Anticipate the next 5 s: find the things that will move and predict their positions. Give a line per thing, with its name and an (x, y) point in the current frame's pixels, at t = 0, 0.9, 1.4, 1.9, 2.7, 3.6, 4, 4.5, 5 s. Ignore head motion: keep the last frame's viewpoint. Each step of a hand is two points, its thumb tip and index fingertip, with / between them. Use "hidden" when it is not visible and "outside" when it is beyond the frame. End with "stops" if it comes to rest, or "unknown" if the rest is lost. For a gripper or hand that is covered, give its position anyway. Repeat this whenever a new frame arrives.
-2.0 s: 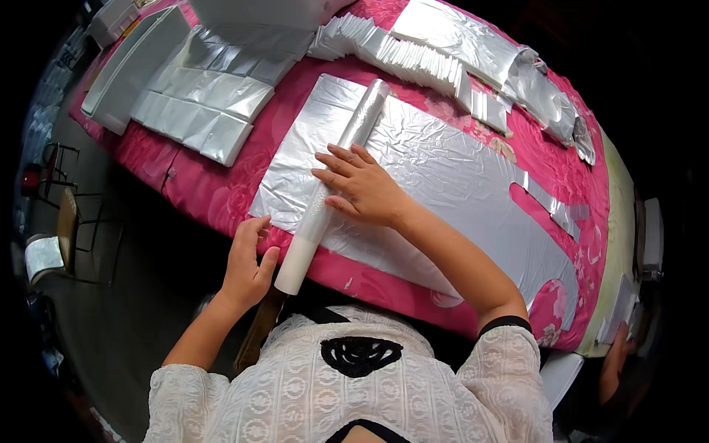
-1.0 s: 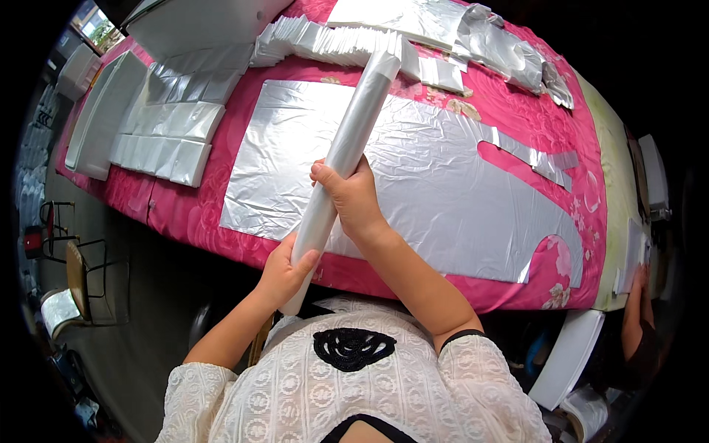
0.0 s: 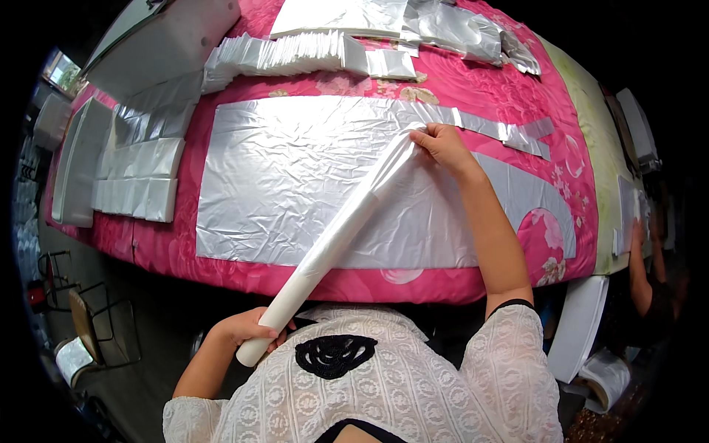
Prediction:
white plastic pipe: (312, 271) (363, 220) (364, 221) (374, 110) stops
translucent plastic bag: (349, 218) (377, 194) (374, 197) (369, 200) (370, 210) (373, 173) (373, 173) (372, 173) (369, 231)
left hand: (277, 337)/(292, 329) (360, 292)/(374, 247) (379, 314)/(382, 259) (382, 307)/(388, 262) (350, 295)/(357, 283) (364, 222)/(359, 181) (376, 247)/(369, 198) (358, 222)/(361, 215) (348, 263)/(367, 237)
right hand: (410, 135)/(413, 144) (393, 129)/(398, 136) (388, 230)/(381, 201) (391, 127)/(385, 103) (388, 245)/(372, 226) (385, 198)/(389, 210) (385, 207)/(393, 181) (401, 204)/(381, 181) (389, 242)/(378, 232)

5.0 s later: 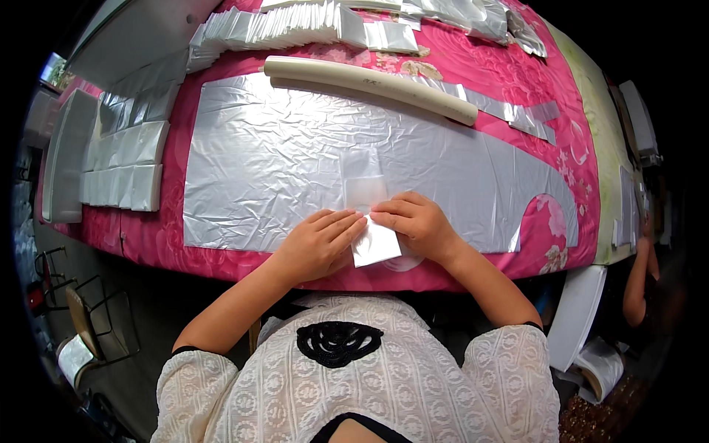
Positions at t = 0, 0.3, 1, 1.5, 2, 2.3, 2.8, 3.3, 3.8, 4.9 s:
white plastic pipe: (373, 83) (373, 83) (373, 83) (373, 83) (373, 83) (373, 83) (373, 83) (373, 83) (378, 111) (411, 188)
translucent plastic bag: (369, 216) (363, 183) (372, 183) (370, 176) (343, 182) (366, 121) (397, 44) (406, 41) (404, 35) (404, 35)
translucent plastic bag: (390, 161) (390, 161) (390, 161) (390, 161) (390, 161) (390, 161) (390, 161) (390, 161) (390, 161) (432, 175)
left hand: (345, 247)/(365, 221) (346, 205)/(335, 167) (383, 205)/(365, 152) (391, 216)/(361, 149) (304, 283)/(313, 286) (286, 294)/(293, 296) (302, 267)/(299, 243) (298, 264)/(296, 240) (312, 258)/(313, 235) (422, 239)/(425, 195)
right hand: (388, 226)/(377, 214) (383, 189)/(385, 195) (379, 177)/(386, 194) (392, 202)/(405, 195) (307, 217)/(318, 166) (268, 293)/(261, 255) (410, 51)/(408, 55) (414, 46)/(423, 47) (430, 156)/(440, 131) (558, 197)/(558, 194)

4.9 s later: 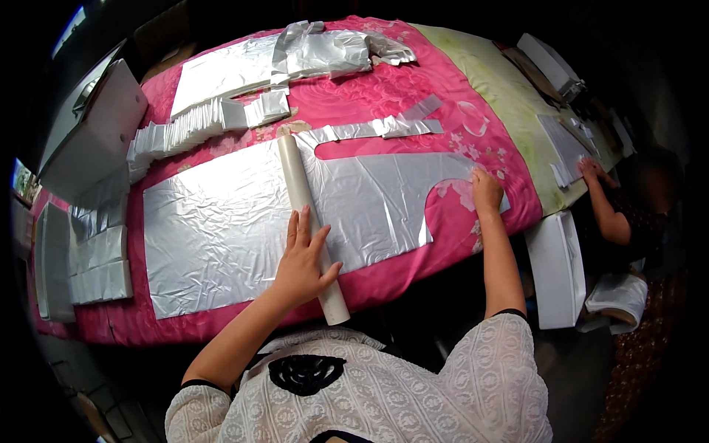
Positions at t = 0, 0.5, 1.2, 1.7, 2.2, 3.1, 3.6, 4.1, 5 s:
white plastic pipe: (309, 227) (314, 223) stops
translucent plastic bag: (338, 210) (326, 209) (271, 235) (256, 226) (262, 222) (264, 214) (246, 212) (246, 209) (253, 224)
left hand: (336, 266)/(325, 229) (337, 253)/(333, 230) (172, 257)/(174, 253) (304, 233)/(300, 198) (311, 238)/(301, 205) (308, 240)/(299, 207) (295, 261)/(289, 230) (202, 223)/(202, 215) (197, 248)/(177, 229)
right hand: (476, 176)/(476, 173) (352, 241)/(359, 234) (334, 313)/(357, 312) (342, 316)/(361, 315) (312, 182)/(321, 195) (356, 68)/(354, 47) (203, 256)/(183, 215) (227, 268)/(203, 236) (368, 104)/(368, 104)

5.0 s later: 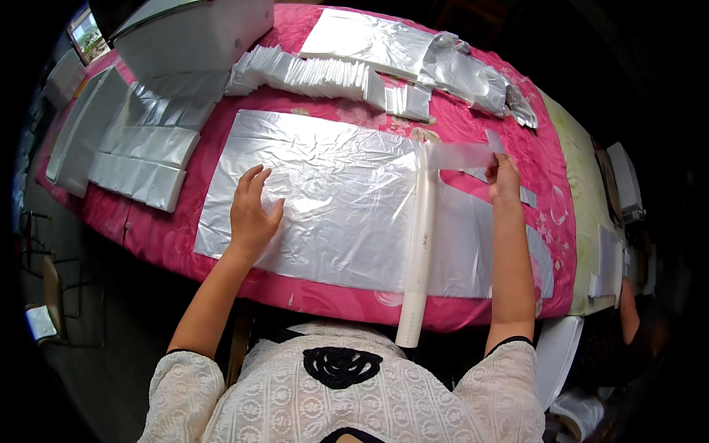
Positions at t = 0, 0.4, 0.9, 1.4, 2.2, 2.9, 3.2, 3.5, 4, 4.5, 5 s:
white plastic pipe: (421, 243) (421, 243) (327, 222) (247, 209) (330, 226) (325, 285) (319, 285) (316, 286) (294, 319) (363, 237) (360, 236)
translucent plastic bag: (338, 202) (339, 206) (329, 205) (262, 175) (339, 192) (339, 263) (334, 260) (337, 258) (413, 222) (372, 221) (372, 217)
left hand: (277, 200)/(267, 171) (267, 206)/(272, 194) (234, 240)/(234, 227) (244, 286)/(214, 254) (280, 303)/(322, 297) (289, 336)/(299, 331) (280, 331)/(298, 334) (276, 339)/(294, 336) (233, 346)/(247, 327) (347, 298)/(363, 261) (356, 325)/(373, 285)
right hand: (494, 152)/(493, 151) (443, 271)/(455, 234) (272, 341)/(249, 316) (222, 219)/(219, 188) (316, 200)/(323, 178) (417, 181)/(413, 183) (393, 201)/(391, 209) (405, 194)/(404, 199) (473, 172)/(470, 175) (403, 165)/(403, 170) (383, 241)/(383, 216)

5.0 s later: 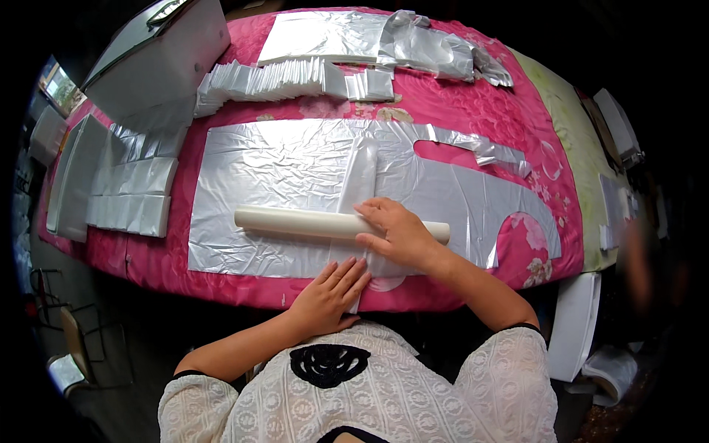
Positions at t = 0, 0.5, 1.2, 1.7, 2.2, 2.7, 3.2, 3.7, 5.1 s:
white plastic pipe: (341, 226) (407, 189) (360, 148) stops
translucent plastic bag: (356, 205) (355, 223) (352, 226) (354, 237) (356, 207) (355, 205) (357, 205) (354, 248) (356, 219)
left hand: (358, 317)/(366, 273) (355, 309)/(371, 275) (337, 310)/(355, 288) (333, 298)/(356, 273) (334, 230)/(330, 202) (364, 273)/(354, 224) (344, 244)/(347, 235) (342, 292)/(351, 262) (376, 250)/(343, 195)
right hand: (367, 226)/(362, 201) (431, 217)/(428, 188) (384, 196)/(358, 176) (371, 262)/(358, 248) (369, 230)/(370, 231) (366, 231)/(378, 204) (375, 224)/(360, 204) (372, 263)/(361, 255) (367, 239)/(379, 235)

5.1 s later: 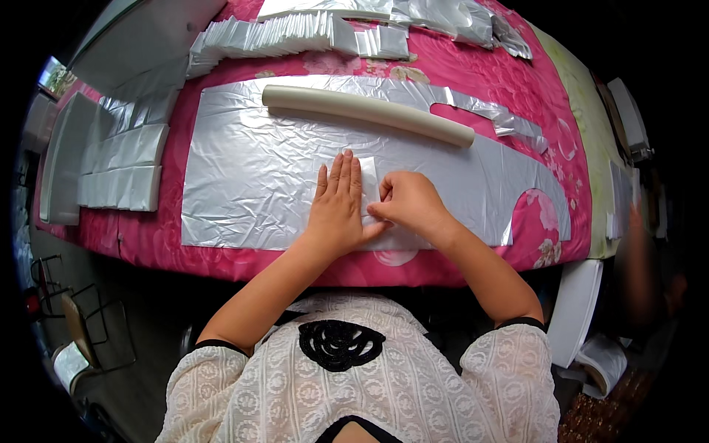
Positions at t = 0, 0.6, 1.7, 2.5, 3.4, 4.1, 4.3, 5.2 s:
translucent plastic bag: (366, 185) (323, 196) (396, 48) hidden hidden hidden hidden hidden
stack of folded plastic bags: (382, 42) (382, 42) (382, 42) (384, 36) (346, 188) (352, 193) (356, 191) (365, 188)
left hand: (386, 219)/(352, 158) (302, 293)/(309, 291) (296, 268)/(292, 242) (300, 264)/(298, 237) (347, 205)/(338, 180) (344, 203)/(341, 180) (343, 204)/(343, 181) (358, 204)/(338, 160)
right hand: (377, 207)/(389, 203) (299, 240)/(297, 194) (389, 49)/(413, 53) (372, 48)/(384, 45) (347, 206)/(344, 162) (359, 198)/(351, 184) (362, 202)/(354, 181) (371, 205)/(374, 183)

